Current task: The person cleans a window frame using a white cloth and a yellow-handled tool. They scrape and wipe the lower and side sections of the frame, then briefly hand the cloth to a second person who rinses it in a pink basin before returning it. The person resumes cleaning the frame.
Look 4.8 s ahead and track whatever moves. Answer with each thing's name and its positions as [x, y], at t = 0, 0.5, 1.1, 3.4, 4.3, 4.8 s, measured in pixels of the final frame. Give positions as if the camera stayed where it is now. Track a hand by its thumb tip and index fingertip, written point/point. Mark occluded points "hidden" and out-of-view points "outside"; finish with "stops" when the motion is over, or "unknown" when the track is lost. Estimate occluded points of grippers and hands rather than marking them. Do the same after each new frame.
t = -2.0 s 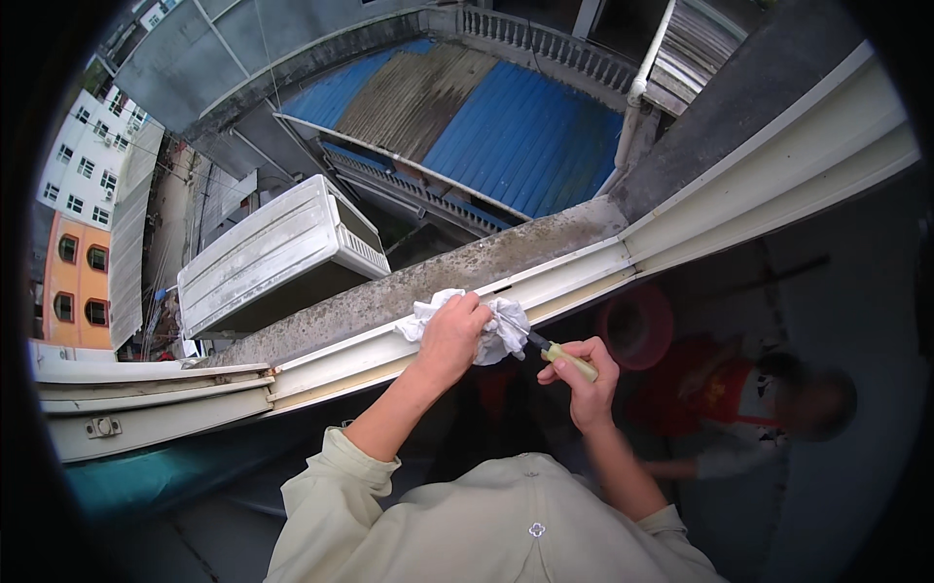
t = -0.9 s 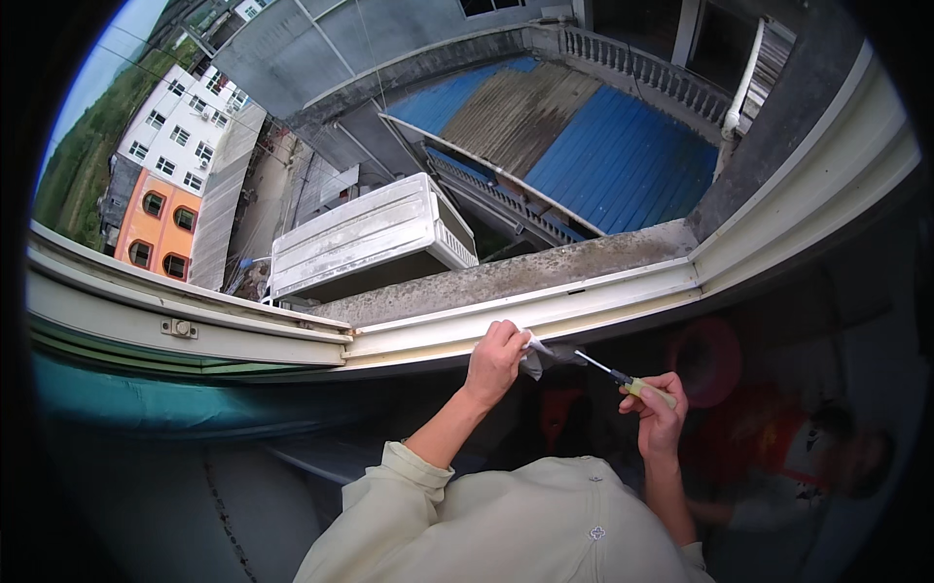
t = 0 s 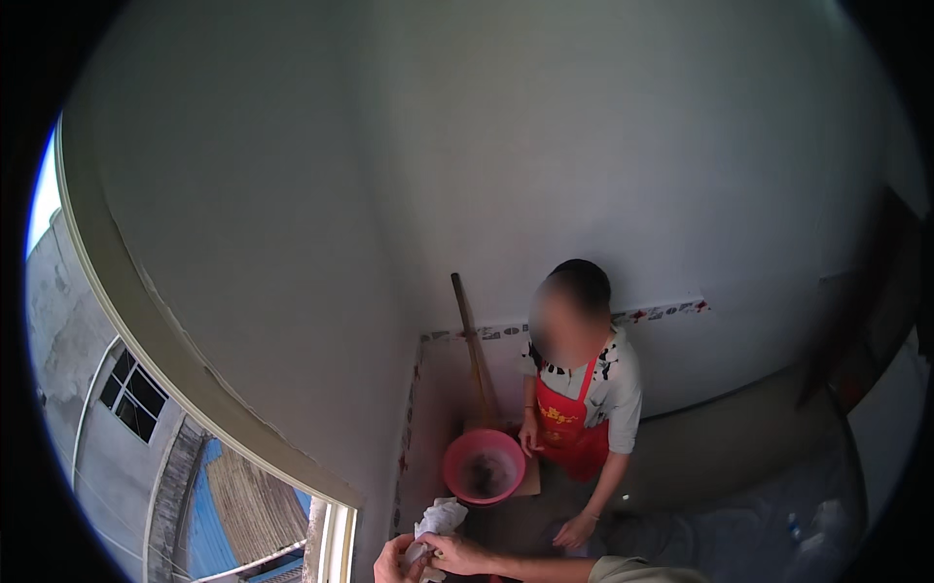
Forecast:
white cloth: [436, 525] [488, 468] hidden [472, 441] stops
yellow-handled screwdriver: [461, 534] [501, 494] [477, 526] hidden hidden hidden
left hand: [423, 556]/[414, 539] outside/[362, 568] outside [483, 520]/[483, 511] [479, 558]/[477, 549] [470, 541]/[468, 530]
right hand: [422, 559]/[411, 539] [495, 472]/[496, 461] [447, 518]/[441, 514] [602, 557]/[609, 543] [619, 551]/[625, 536] [608, 552]/[616, 538]

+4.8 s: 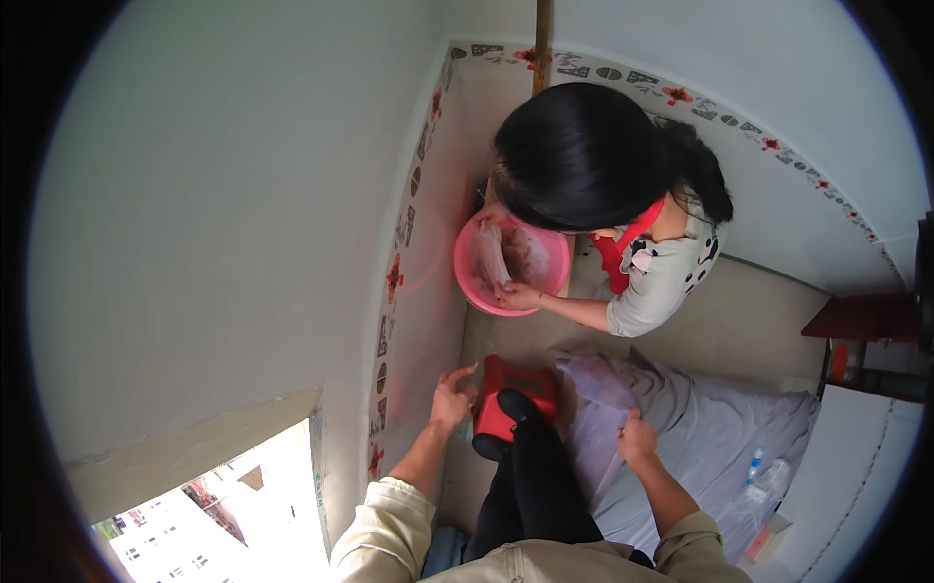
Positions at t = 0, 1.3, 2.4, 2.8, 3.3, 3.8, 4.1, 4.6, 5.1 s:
white cloth: [493, 258] [493, 258] [493, 258] [493, 258] [493, 258] [493, 258] [493, 258] [494, 328] outside
left hand: [472, 386]/[472, 368] [480, 370]/[480, 352] [475, 346]/[475, 330] [477, 335]/[473, 314] [481, 336]/[477, 312] [490, 325]/[469, 285] [482, 312]/[471, 270] [476, 319]/[477, 303] [420, 485]/[414, 471]
right hand: [619, 432]/[632, 419] [608, 428]/[622, 416] [607, 431]/[619, 419] [607, 428]/[619, 417] [602, 431]/[614, 417] [596, 429]/[607, 413] [599, 427]/[610, 418] [605, 421]/[615, 409] [456, 463]/[454, 446]

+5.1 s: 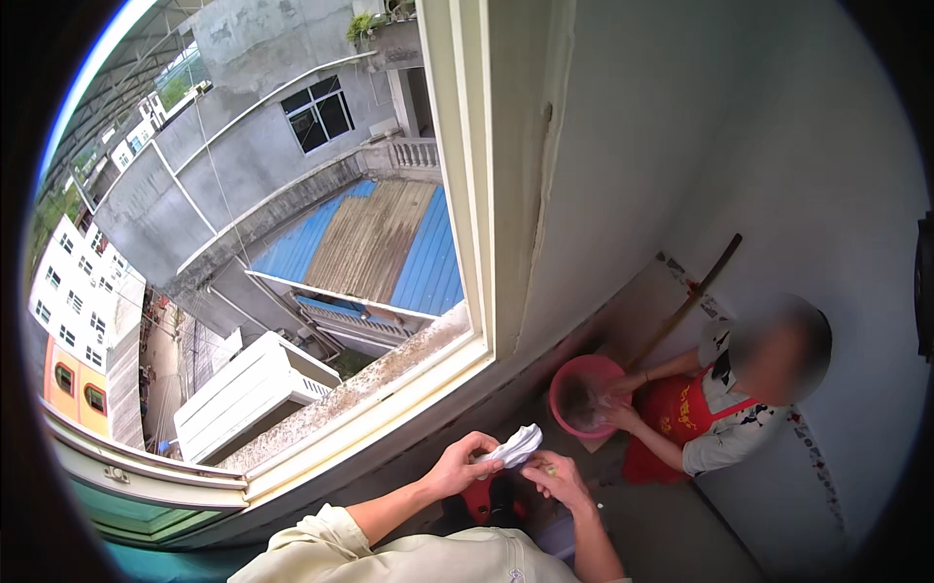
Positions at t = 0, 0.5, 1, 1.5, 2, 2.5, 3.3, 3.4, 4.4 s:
white cloth: [515, 446] [313, 507] [156, 521] [179, 504] [206, 445] [342, 468] [428, 331] [431, 336] [391, 364]
yellow-handled screwdriver: [547, 468] [480, 450] [542, 415] [453, 407] [425, 470] [451, 427] [578, 472] [583, 479] [509, 351]
left hand: [501, 462]/[499, 452] [391, 451]/[388, 455] [202, 473]/[220, 473] [279, 451]/[263, 438] [418, 440]/[383, 387] [419, 416]/[419, 422] [517, 319]/[515, 308] [509, 343]/[509, 337] [483, 389]/[484, 350]
right hand: [523, 471]/[525, 461] [449, 459]/[460, 452] [501, 412]/[503, 408] [417, 422]/[412, 402] [393, 460]/[356, 441] [429, 419]/[404, 406] [612, 448]/[601, 453] [614, 457]/[605, 461] [511, 370]/[509, 352]

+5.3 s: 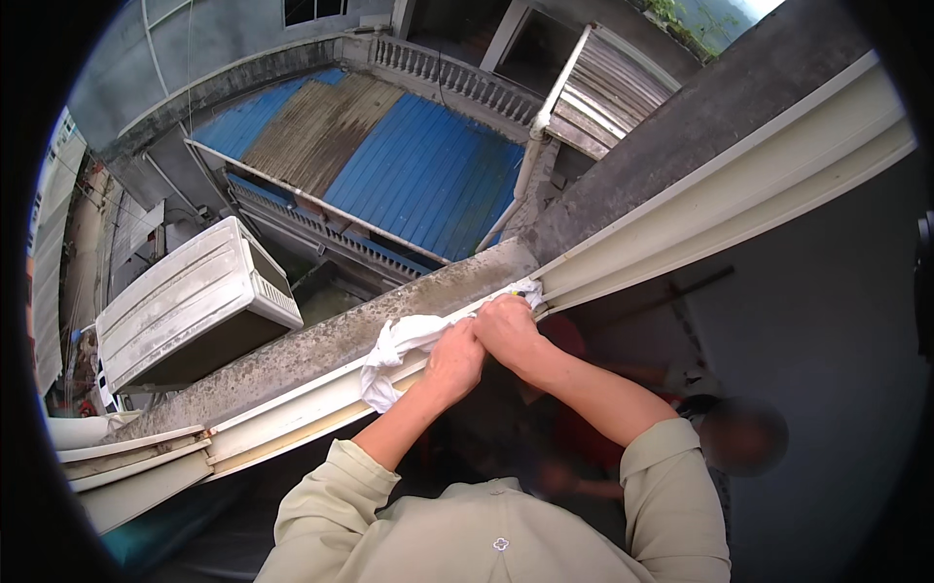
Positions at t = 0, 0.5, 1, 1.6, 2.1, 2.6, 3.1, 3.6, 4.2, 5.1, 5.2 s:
white cloth: [416, 335] [392, 344] [447, 331] [432, 339] [441, 336] [449, 340] [448, 340] [443, 333] [336, 377] [267, 418] [276, 412]
yellow-handled screwdriver: [518, 296] [438, 356] [541, 316] [544, 304] [546, 294] [575, 290] [569, 310] [551, 313] [383, 409] [331, 413] [342, 400]
left hand: [479, 350]/[483, 334] [415, 373]/[421, 364] [509, 352]/[524, 329] [494, 374]/[512, 341] [476, 377]/[494, 352] [491, 371]/[505, 348] [482, 378]/[497, 352] [466, 369]/[481, 339] [341, 412]/[343, 393] [263, 441]/[250, 433] [265, 431]/[256, 426]
right hand: [498, 322]/[502, 312] [437, 388]/[435, 378] [529, 336]/[532, 331] [543, 305]/[542, 302] [548, 277]/[552, 279] [579, 278]/[586, 279] [576, 332]/[565, 313] [551, 331]/[550, 322] [395, 436]/[385, 420] [351, 422]/[344, 415] [361, 404]/[357, 398]

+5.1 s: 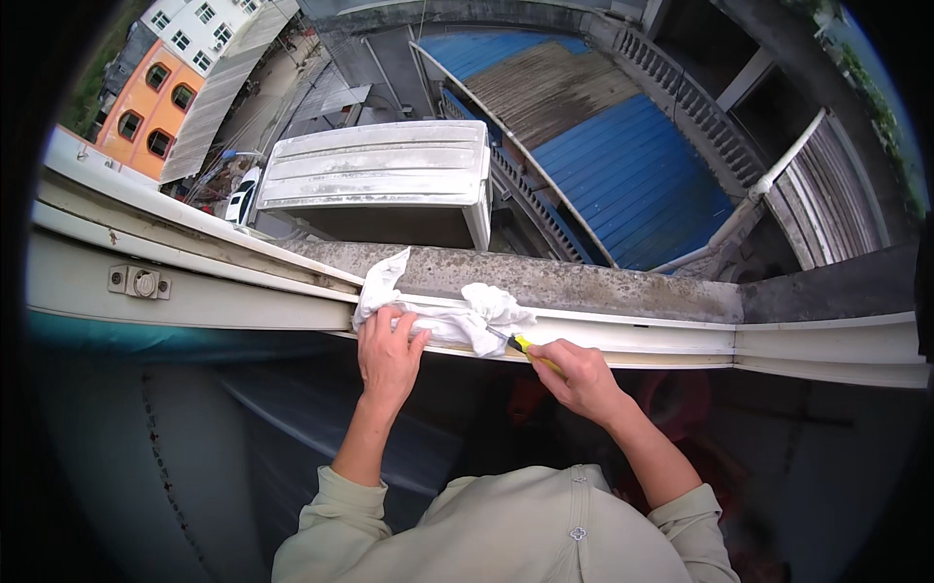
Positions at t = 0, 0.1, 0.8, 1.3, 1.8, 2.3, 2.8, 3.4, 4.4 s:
white cloth: [442, 315] [454, 314] [547, 347] [437, 334] [472, 343] [409, 352] [465, 337] [528, 334] [434, 322]
yellow-handled screwdriver: [522, 345] [542, 340] [662, 383] [503, 359] [639, 363] [650, 373] [667, 382] [416, 340] [420, 336]
left hand: [422, 332]/[415, 319] [430, 325]/[424, 316] [496, 371]/[495, 355] [413, 359]/[403, 335] [415, 374]/[381, 335] [356, 364]/[345, 352] [389, 356]/[377, 336] [367, 357]/[364, 335] [366, 349]/[364, 336]
right hand: [536, 364]/[535, 354] [558, 353]/[558, 346] [672, 393]/[672, 385] [519, 380]/[514, 370] [649, 375]/[650, 367] [656, 384]/[658, 375] [674, 397]/[678, 390] [433, 357]/[435, 352] [442, 355]/[432, 344]

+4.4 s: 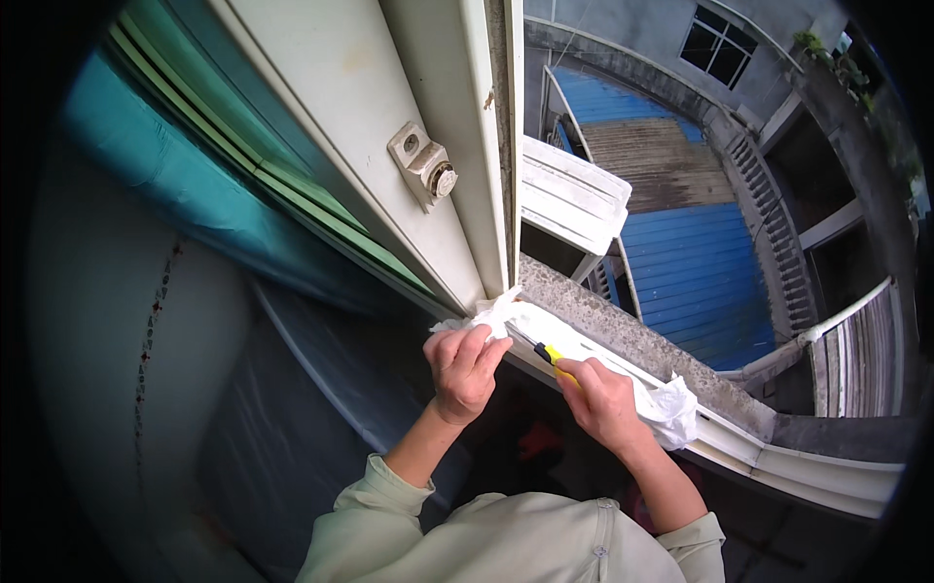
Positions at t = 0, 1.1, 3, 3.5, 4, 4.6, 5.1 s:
white cloth: [576, 350] [480, 202] hidden hidden hidden hidden hidden
yellow-handled screwdriver: [552, 356] [557, 153] hidden hidden hidden [791, 430] hidden
right hand: [562, 380]/[562, 367] [516, 203]/[599, 127] unknown

